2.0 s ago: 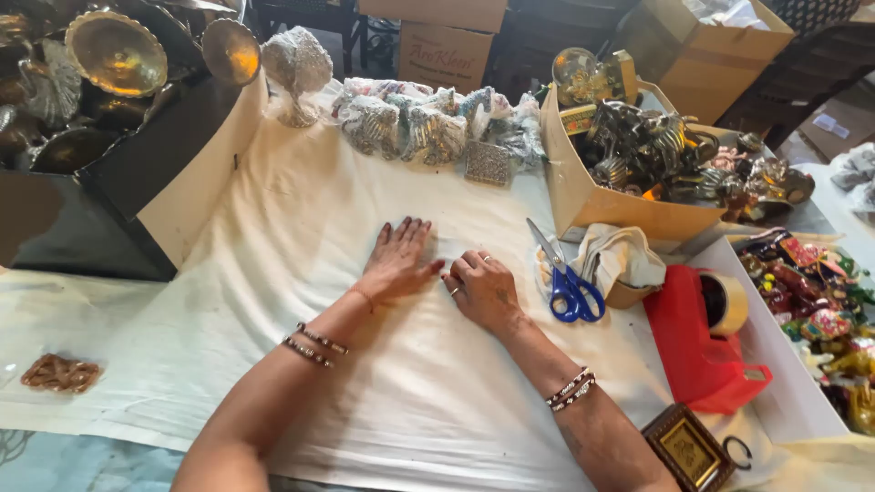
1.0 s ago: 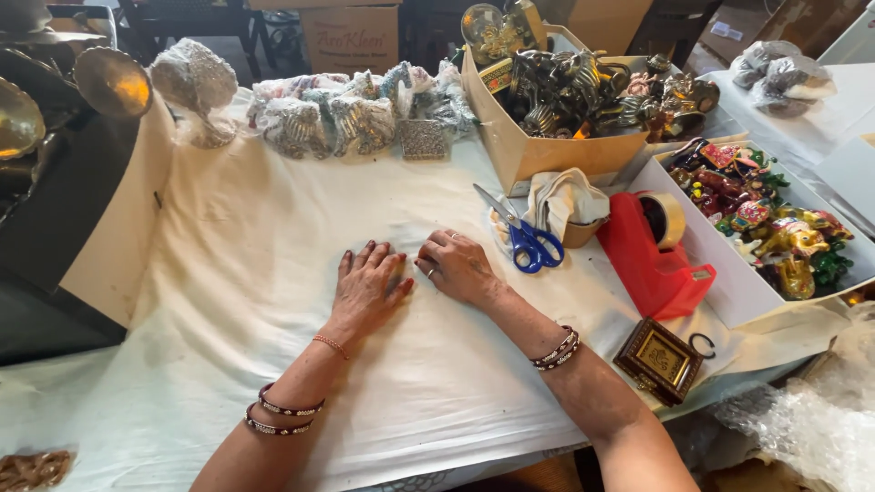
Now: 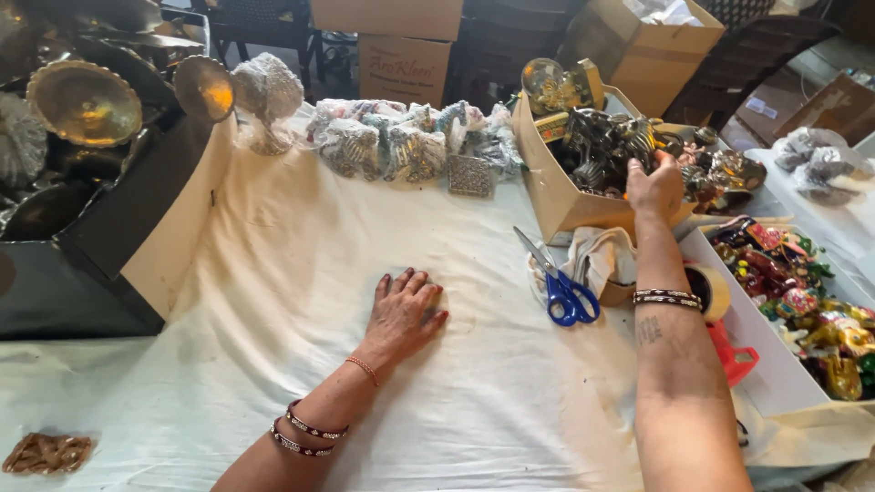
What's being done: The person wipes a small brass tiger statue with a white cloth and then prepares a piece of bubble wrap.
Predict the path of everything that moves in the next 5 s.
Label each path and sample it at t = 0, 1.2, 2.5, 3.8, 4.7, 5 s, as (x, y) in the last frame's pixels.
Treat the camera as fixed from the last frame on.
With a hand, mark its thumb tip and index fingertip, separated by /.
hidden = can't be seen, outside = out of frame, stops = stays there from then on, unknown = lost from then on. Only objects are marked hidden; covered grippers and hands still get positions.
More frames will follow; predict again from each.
small brass tiger statue: (643, 145) (531, 244) (475, 285) (463, 280) (458, 288) (459, 287)
left hand: (444, 315)/(437, 289) (434, 299)/(426, 275) (437, 304)/(430, 285) (432, 306)/(425, 281) (431, 307)/(426, 290) (424, 299)/(424, 294)
right hand: (633, 159)/(656, 152) (562, 250)/(556, 231) (634, 432)/(639, 397) (454, 309)/(447, 272) (458, 298)/(470, 266) (453, 300)/(473, 273)

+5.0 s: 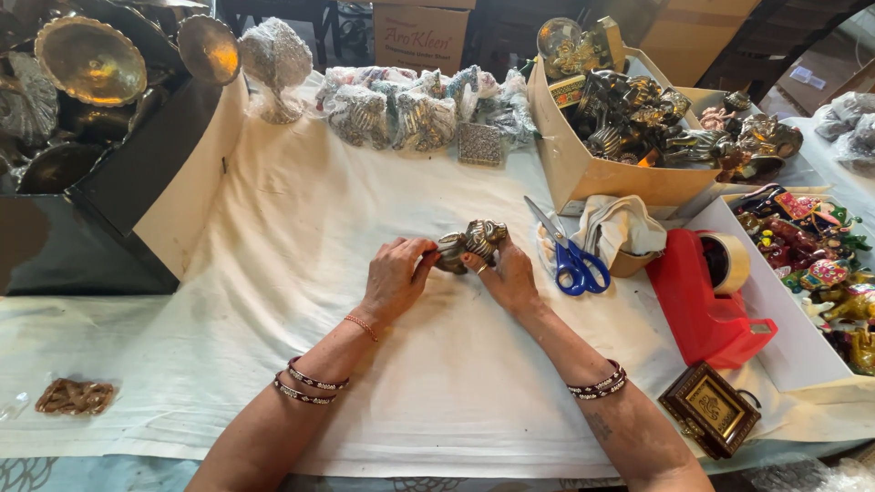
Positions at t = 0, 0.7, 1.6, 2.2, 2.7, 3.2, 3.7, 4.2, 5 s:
white cloth: (618, 225) (634, 225) (525, 235) (551, 224) (574, 214) (568, 230) (507, 287) (550, 228) (508, 256)
right hand: (463, 257)/(483, 232) (557, 210)/(569, 196) (524, 228)/(534, 219) (560, 228)/(559, 203) (602, 212)/(601, 192) (586, 213)/(599, 197) (492, 287)/(495, 250) (551, 217)/(549, 202) (519, 243)/(515, 219)

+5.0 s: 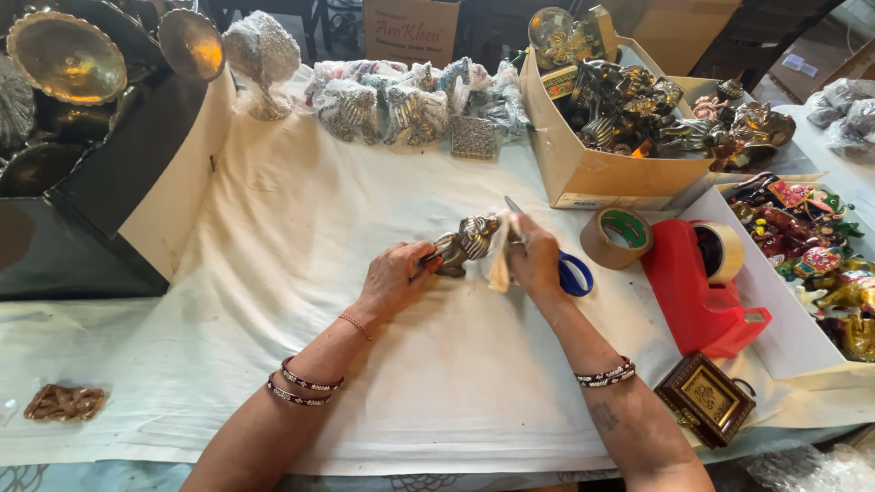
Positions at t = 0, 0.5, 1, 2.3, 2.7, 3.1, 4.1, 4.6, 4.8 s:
small brass tiger statue: (465, 243) (458, 244) (447, 252) (464, 242) (466, 244) (467, 244) (470, 246) (461, 247) (458, 245)
white cloth: (502, 249) (484, 237) (467, 223) (496, 246) (499, 244) (498, 249) (505, 254) (490, 261) (492, 248)
right hand: (515, 236)/(510, 212) (492, 238)/(491, 213) (474, 251)/(471, 210) (504, 243)/(500, 220) (502, 247)/(490, 219) (504, 250)/(498, 234) (503, 251)/(492, 236) (501, 258)/(494, 242) (504, 248)/(491, 227)

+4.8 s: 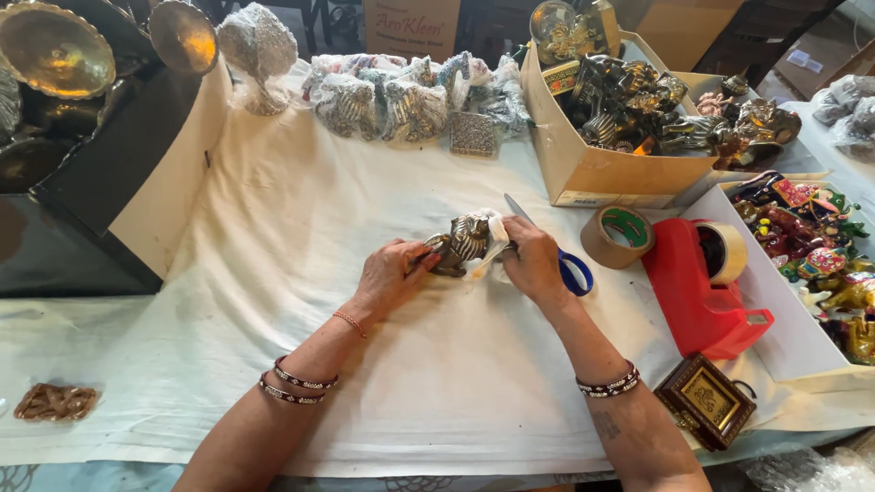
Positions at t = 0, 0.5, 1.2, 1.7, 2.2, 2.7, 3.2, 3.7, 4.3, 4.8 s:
white cloth: (492, 246) (483, 259) (480, 265) (485, 265) (492, 257) (488, 264) stops
right hand: (504, 247)/(492, 225) (499, 259)/(495, 245) (498, 259)/(493, 246) (500, 259)/(491, 244) (508, 250)/(494, 222) (505, 253)/(492, 232) stops

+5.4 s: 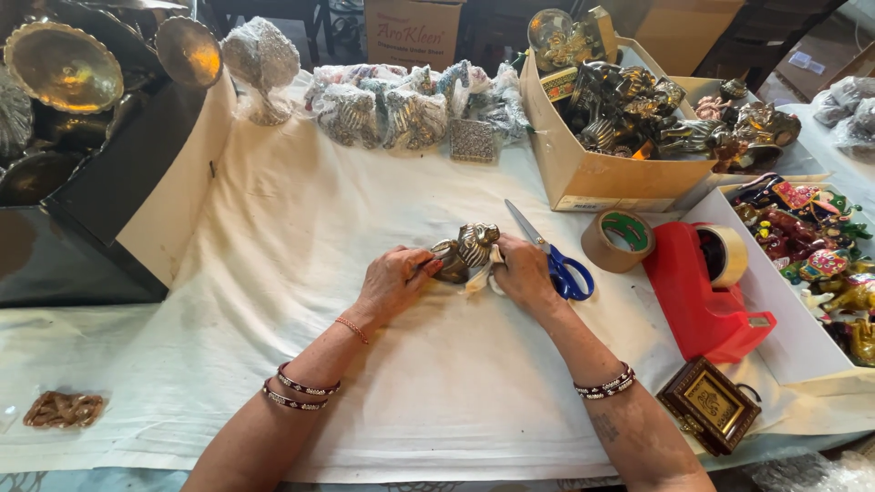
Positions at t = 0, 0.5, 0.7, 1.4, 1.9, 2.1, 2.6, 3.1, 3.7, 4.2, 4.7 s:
white cloth: (485, 272) (500, 253) (476, 233) (495, 234) (490, 235) (498, 240) (445, 248) (471, 237) (473, 233) (463, 240) (500, 239)
right hand: (504, 265)/(490, 241) (515, 246)/(505, 221) (492, 247)/(482, 212) (504, 243)/(500, 209) (497, 246)/(485, 209) (507, 239)/(494, 229) (466, 267)/(439, 233) (487, 247)/(472, 214) (492, 255)/(472, 213) (481, 261)/(462, 224) (506, 240)/(495, 224)

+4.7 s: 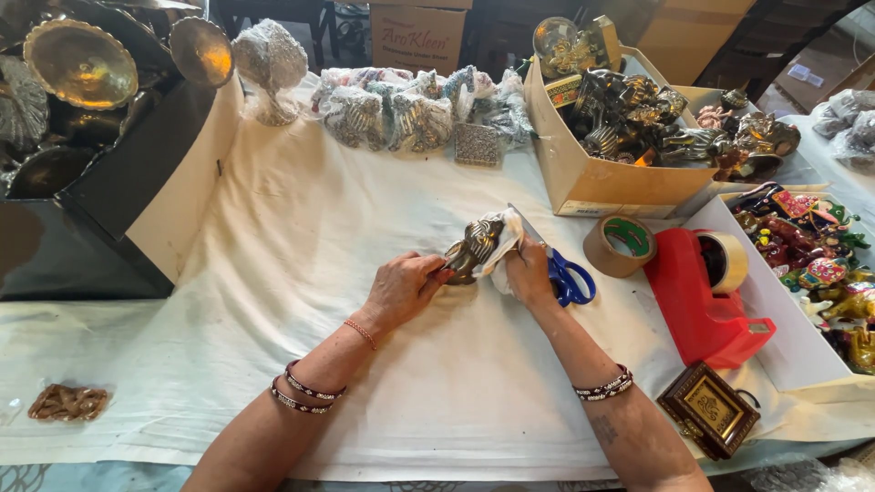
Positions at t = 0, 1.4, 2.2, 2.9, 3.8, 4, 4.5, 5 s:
small brass tiger statue: (472, 247) (457, 265) (459, 263) hidden hidden (452, 269) (470, 251) (454, 268)
white cloth: (505, 243) (478, 232) (483, 233) (461, 245) (471, 243) (475, 241) (507, 240) (477, 240)
right hand: (510, 244)/(500, 228) (491, 257)/(484, 209) (490, 249)/(486, 209) (479, 268)/(466, 222) (486, 258)/(486, 216) (485, 258)/(479, 219) (508, 240)/(504, 223) (498, 259)/(489, 214)

